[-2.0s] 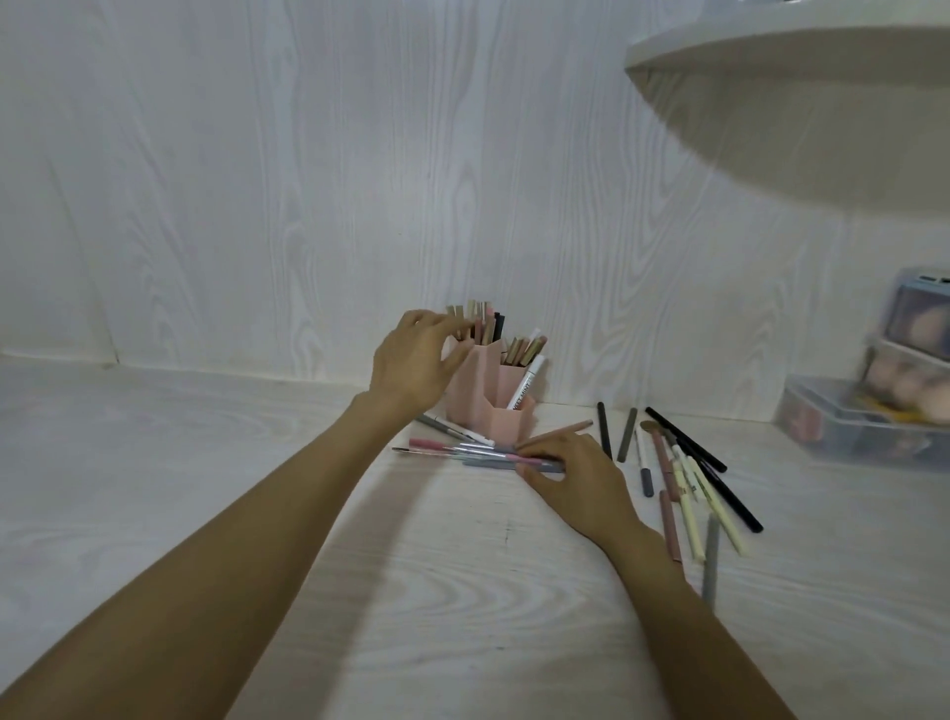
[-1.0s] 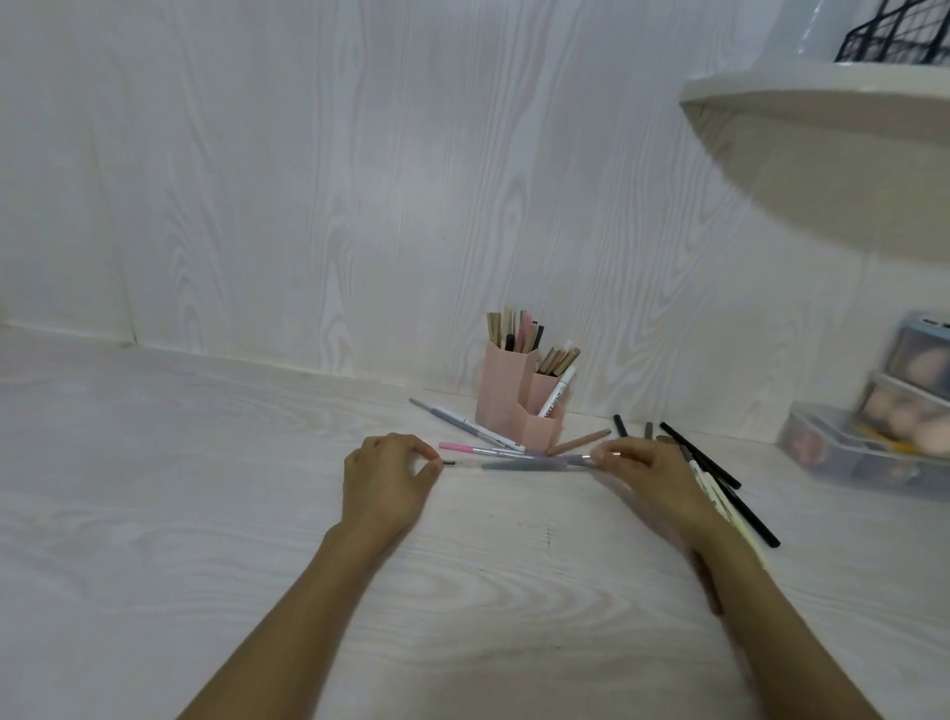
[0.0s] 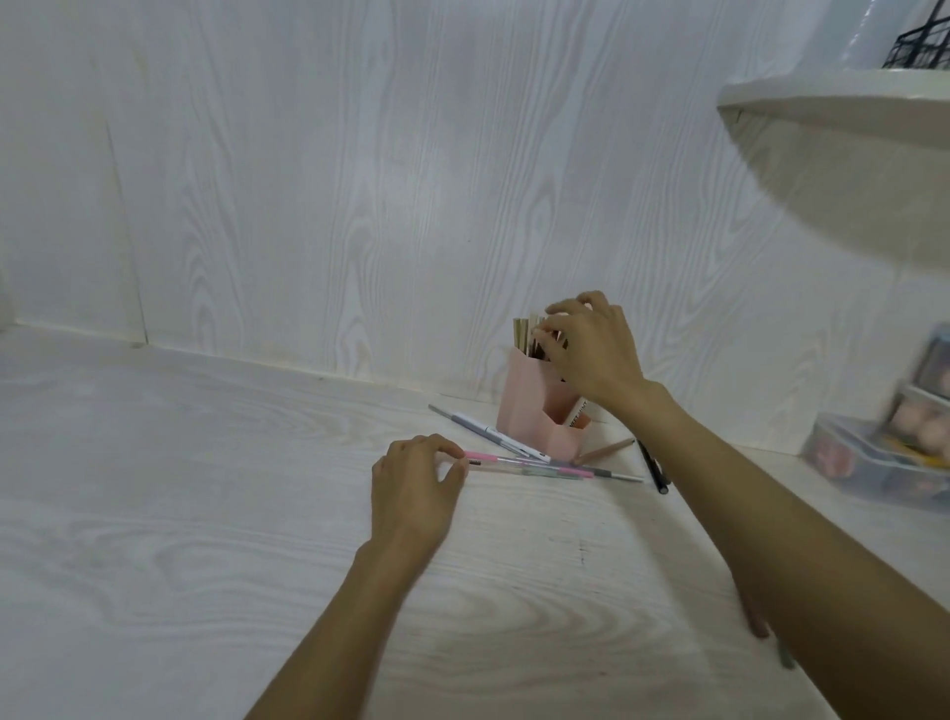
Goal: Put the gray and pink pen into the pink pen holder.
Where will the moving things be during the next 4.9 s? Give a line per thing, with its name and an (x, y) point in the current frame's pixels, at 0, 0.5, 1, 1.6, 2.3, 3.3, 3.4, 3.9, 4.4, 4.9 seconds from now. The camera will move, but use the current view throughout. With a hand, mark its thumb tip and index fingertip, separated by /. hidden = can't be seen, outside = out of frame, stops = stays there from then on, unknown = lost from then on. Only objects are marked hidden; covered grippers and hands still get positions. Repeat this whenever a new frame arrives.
thin clear brush pen: (522, 472) (487, 434) (553, 310) hidden hidden hidden hidden hidden hidden hidden
pink and silver pen: (527, 465) (527, 465) (527, 465) (546, 456) (634, 342) hidden hidden hidden hidden hidden
slim white pen: (512, 444) (512, 444) (512, 444) (512, 444) (512, 444) (504, 474) (504, 474) (519, 474) (546, 306) hidden
gray pen with silver ends: (591, 472) (591, 472) (591, 472) (591, 472) (591, 472) (592, 493) (603, 494) (618, 498) stops
gray pen with silver ends: (477, 429) (477, 429) (477, 429) (477, 429) (477, 429) (459, 481) (463, 482) (491, 504) (528, 533) (528, 533)
left hand: (461, 451)/(463, 446) (422, 399)/(423, 397) (513, 253)/(504, 254) (469, 398)/(476, 350) (468, 450)/(480, 440) (505, 465)/(512, 457) (504, 463)/(512, 460) (516, 481)/(514, 472) (561, 294)/(541, 259) (515, 403)/(496, 380)
right hand: (547, 330)/(542, 335) (571, 476)/(568, 474) (576, 469)/(577, 466) (588, 456)/(586, 453) (680, 327)/(712, 321) (560, 497)/(548, 484) (557, 490)/(547, 480) (567, 488)/(562, 481) (570, 485)/(565, 480) (574, 481)/(567, 473)

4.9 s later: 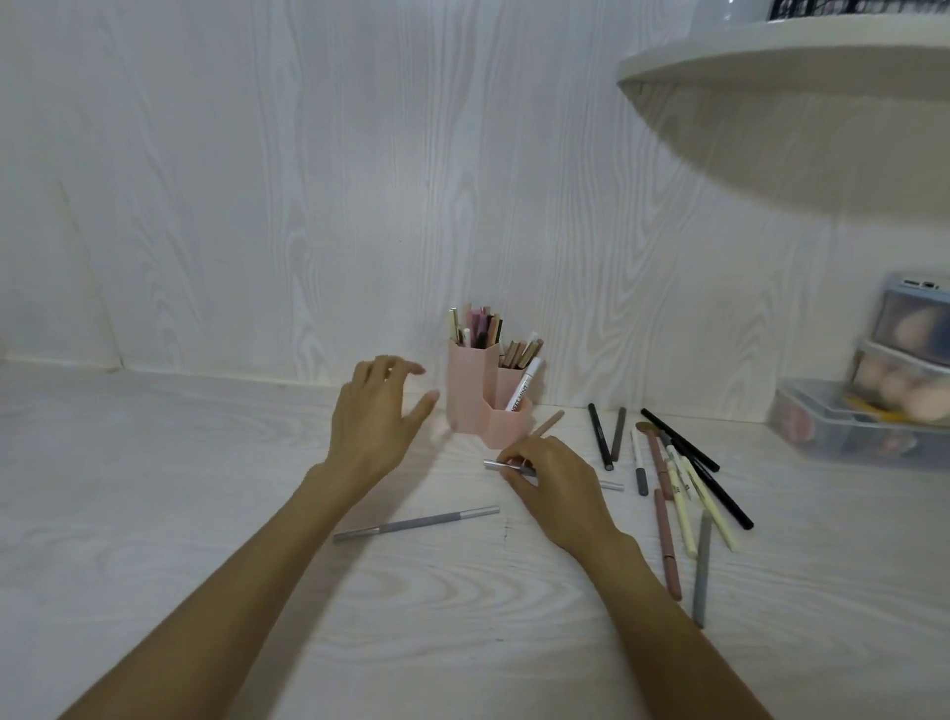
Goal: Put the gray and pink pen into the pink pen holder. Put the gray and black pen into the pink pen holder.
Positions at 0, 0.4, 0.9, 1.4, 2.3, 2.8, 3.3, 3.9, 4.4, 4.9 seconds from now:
pink pen holder: (488, 398) (488, 398) (488, 398) (488, 398) (488, 398) (488, 398) (488, 398) (488, 398) (462, 406) (461, 404)
gray pen with silver ends: (546, 475) (517, 402) (471, 301) hidden hidden hidden hidden hidden hidden hidden
gray pen with silver ends: (417, 523) (387, 485) (398, 465) (387, 434) (480, 326) hidden hidden hidden hidden hidden
light brown pencil: (540, 430) (540, 430) (540, 430) (540, 430) (540, 430) (531, 434) (447, 424) (444, 399) (441, 377) (409, 384)
black pen: (600, 436) (600, 436) (600, 436) (600, 436) (600, 436) (561, 436) (549, 425) (579, 411) (523, 411) (470, 290)
left hand: (438, 392)/(425, 372) (419, 479)/(431, 479) (361, 457)/(353, 447) (365, 428)/(367, 433) (487, 349)/(485, 323) (519, 445)/(500, 474) (408, 415)/(405, 420) (488, 335)/(492, 329) (443, 348)/(443, 342) (391, 339)/(389, 333)
right hand: (505, 463)/(501, 456) (525, 406)/(512, 375) (490, 280)/(494, 268) (529, 405)/(518, 376) (568, 462)/(581, 446) (561, 450)/(552, 441) (558, 435)/(549, 418) (611, 400)/(607, 409) (577, 390)/(576, 395) (497, 234)/(509, 233)

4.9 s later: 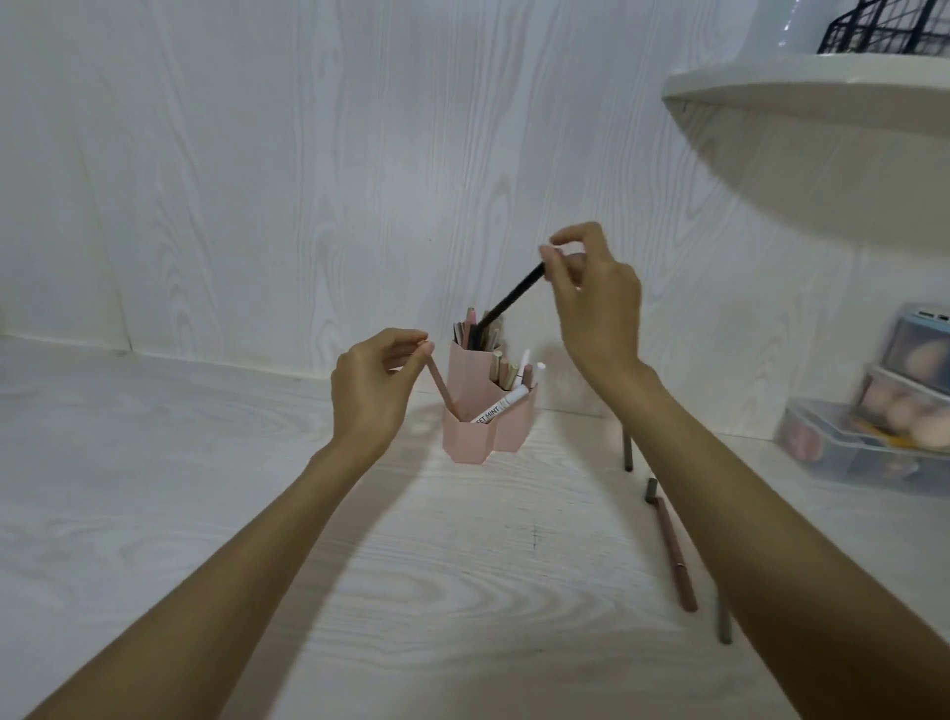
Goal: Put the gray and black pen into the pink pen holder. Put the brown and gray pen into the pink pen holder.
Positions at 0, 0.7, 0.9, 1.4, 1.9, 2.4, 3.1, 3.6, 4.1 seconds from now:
light brown pencil: (442, 386) (436, 368) (428, 358) (455, 367) (456, 390) (483, 401) (483, 401) (483, 401) hidden
black pen: (512, 297) (490, 324) (480, 339) hidden hidden hidden hidden hidden hidden
mauve pen: (675, 554) (675, 554) (675, 554) (675, 554) (675, 554) (665, 554) (490, 481) (439, 377) hidden
thick gray pen: (724, 613) (724, 613) (724, 613) (724, 613) (724, 613) (724, 613) (585, 517) (590, 463) (629, 414)
white pen with gray cap: hidden hidden hidden hidden (648, 464) (559, 446) stops
left hand: (430, 341)/(427, 334) (421, 311)/(420, 307) (412, 301)/(410, 297) (445, 292)/(442, 295) (455, 347)/(453, 343) (671, 510)/(629, 504) (467, 486)/(471, 487) (433, 348)/(408, 324) (473, 427)/(484, 398)
right hand: (549, 244)/(558, 243) (498, 291)/(515, 297) (486, 317)/(494, 333) (599, 410)/(588, 412) (646, 490)/(628, 480) (684, 490)/(707, 490) (563, 501)/(564, 474) (583, 467)/(578, 449) (652, 396)/(687, 358)

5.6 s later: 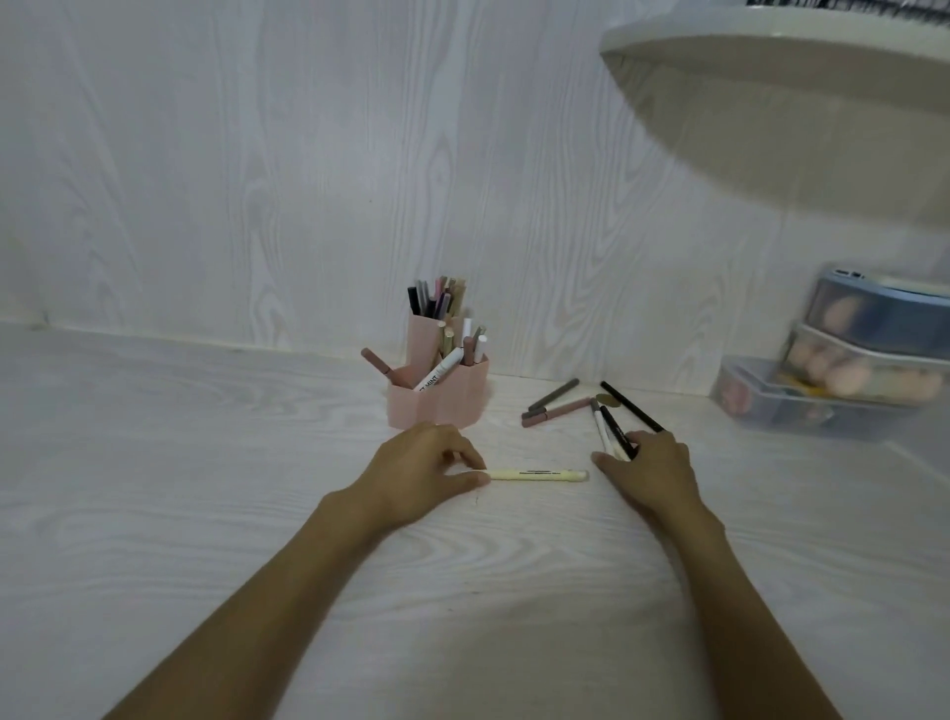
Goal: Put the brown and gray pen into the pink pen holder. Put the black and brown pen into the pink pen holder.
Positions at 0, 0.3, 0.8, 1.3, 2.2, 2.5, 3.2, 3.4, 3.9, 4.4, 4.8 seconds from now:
cream pen: (534, 475) (469, 386) (390, 369) (380, 359) stops
cream pen: hidden (583, 486) (553, 453) (516, 309) (371, 351) (371, 351) (371, 351) (371, 351) (371, 351) hidden hidden
long black pen: (620, 436) (563, 437) (551, 433) (551, 433) (551, 433) (551, 433) (524, 451) (488, 434) (371, 271) (411, 306) (414, 230)
brown pen with gray tip: (558, 411) (558, 411) (558, 411) (558, 411) (558, 411) (558, 411) (558, 411) (543, 406) (508, 395) (510, 421) (512, 421)
white pen with gray cap: (506, 408) (506, 408) (506, 408) (506, 408) (506, 408) (506, 408) (500, 411) (498, 412) (494, 414) (500, 429) (500, 431)
left hand: (491, 477)/(485, 470) (446, 363)/(449, 361) (383, 337)/(370, 331) (355, 400)/(345, 322) (351, 378)/(332, 332) (443, 394)/(451, 390) (433, 376)/(429, 387) (482, 374)/(479, 389) (346, 234)/(324, 208) (407, 272)/(397, 255) (397, 189)/(378, 171)
right hand: (591, 455)/(616, 458) (553, 459)/(570, 434) (559, 451)/(565, 454) (541, 287)/(576, 235) (425, 300)/(381, 290) (552, 348)/(535, 337) (514, 435)/(498, 422) (487, 423)/(472, 388) (505, 413)/(494, 393) (508, 428)/(502, 408) (508, 426)/(502, 406)

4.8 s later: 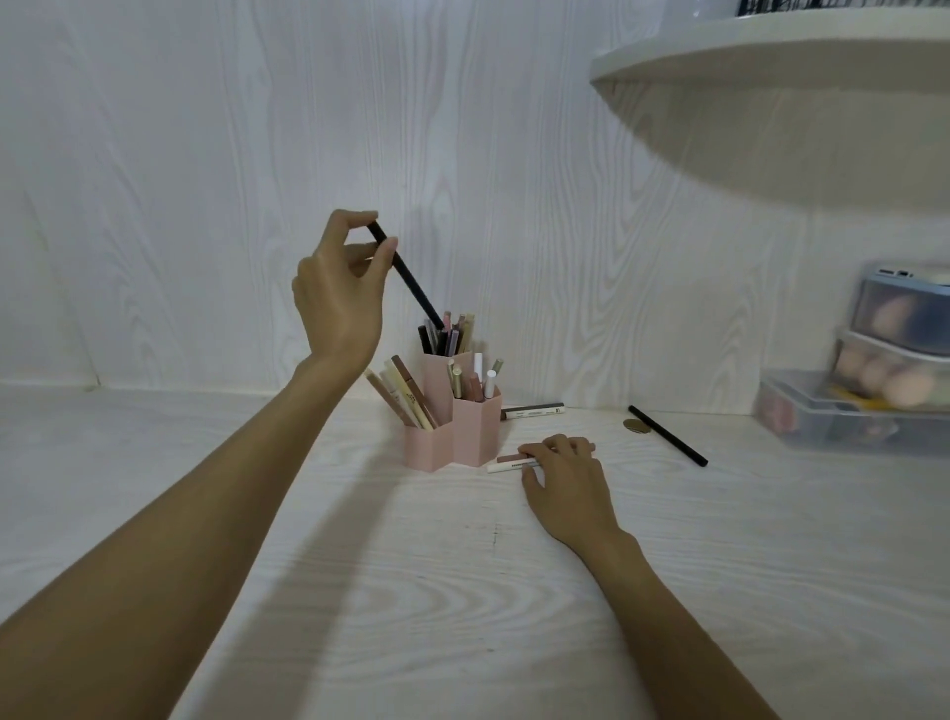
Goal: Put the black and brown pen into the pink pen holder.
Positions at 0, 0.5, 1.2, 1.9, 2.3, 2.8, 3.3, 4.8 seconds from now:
brown pen with gray tip: (531, 456) (522, 460) (511, 428) (470, 379) hidden hidden hidden hidden
white pen with gray cap: (520, 466) (515, 468) (502, 523) (467, 488) (436, 462) (436, 331) (463, 364) hidden
slim black pencil: (668, 435) (668, 435) (668, 435) (668, 435) (668, 435) (651, 431) (606, 431) hidden
left hand: (392, 236)/(374, 222) (428, 350)/(430, 317) (444, 503)/(439, 504) (418, 464)/(419, 471) (390, 431)/(396, 438) (386, 309)/(383, 310) (455, 351)/(453, 351) (505, 449)/(523, 428)
right hand: (527, 461)/(521, 440) (525, 465)/(519, 447) (500, 422)/(492, 403) (465, 349)/(466, 365) (599, 404)/(593, 394) (656, 442)/(666, 435) (622, 430)/(617, 444) (570, 355)/(561, 349)

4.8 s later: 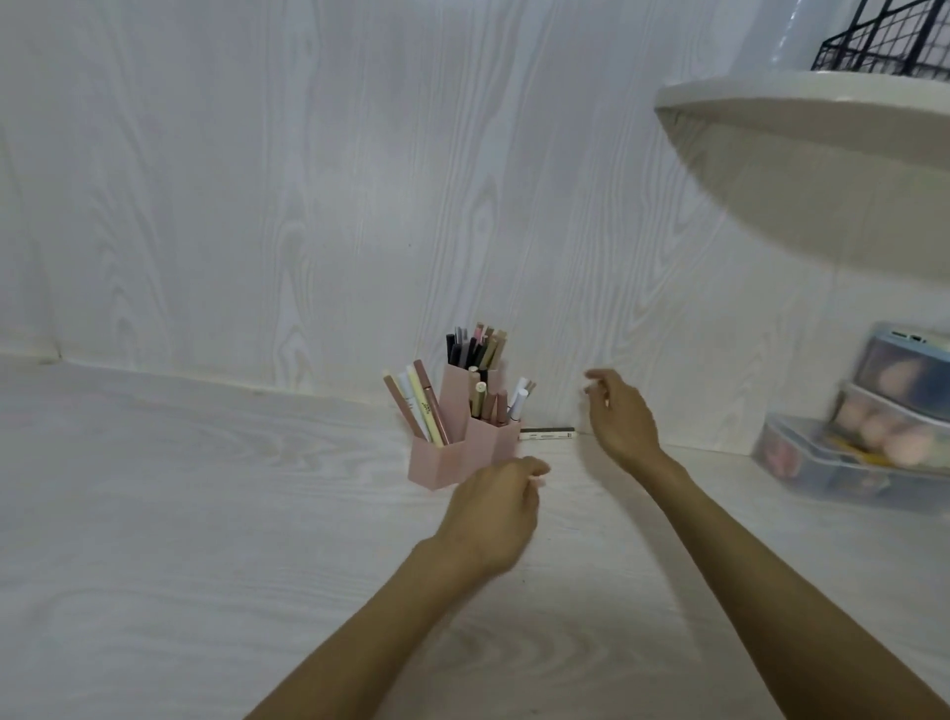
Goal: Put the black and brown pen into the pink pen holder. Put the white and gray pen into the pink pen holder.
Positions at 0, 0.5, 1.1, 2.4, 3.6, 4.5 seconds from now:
pink pen holder: (465, 438) (465, 438) (465, 438) (465, 438) (465, 438) (720, 463)
white pen with lettering: (548, 435) (562, 441) (568, 556) (505, 388) hidden hidden
dark gray pencil: (546, 429) (537, 436) (579, 544) (401, 479) (418, 412) (418, 412)
left hand: (535, 478)/(551, 456) (555, 453)/(532, 423) (528, 547)/(552, 526) (358, 465)/(356, 456) (417, 466)/(363, 399) (701, 476)/(677, 480)
right hand: (598, 382)/(586, 374) (573, 441)/(555, 427) (580, 559)/(571, 536) (500, 344)/(511, 352) (504, 490)/(539, 440) (736, 486)/(755, 472)

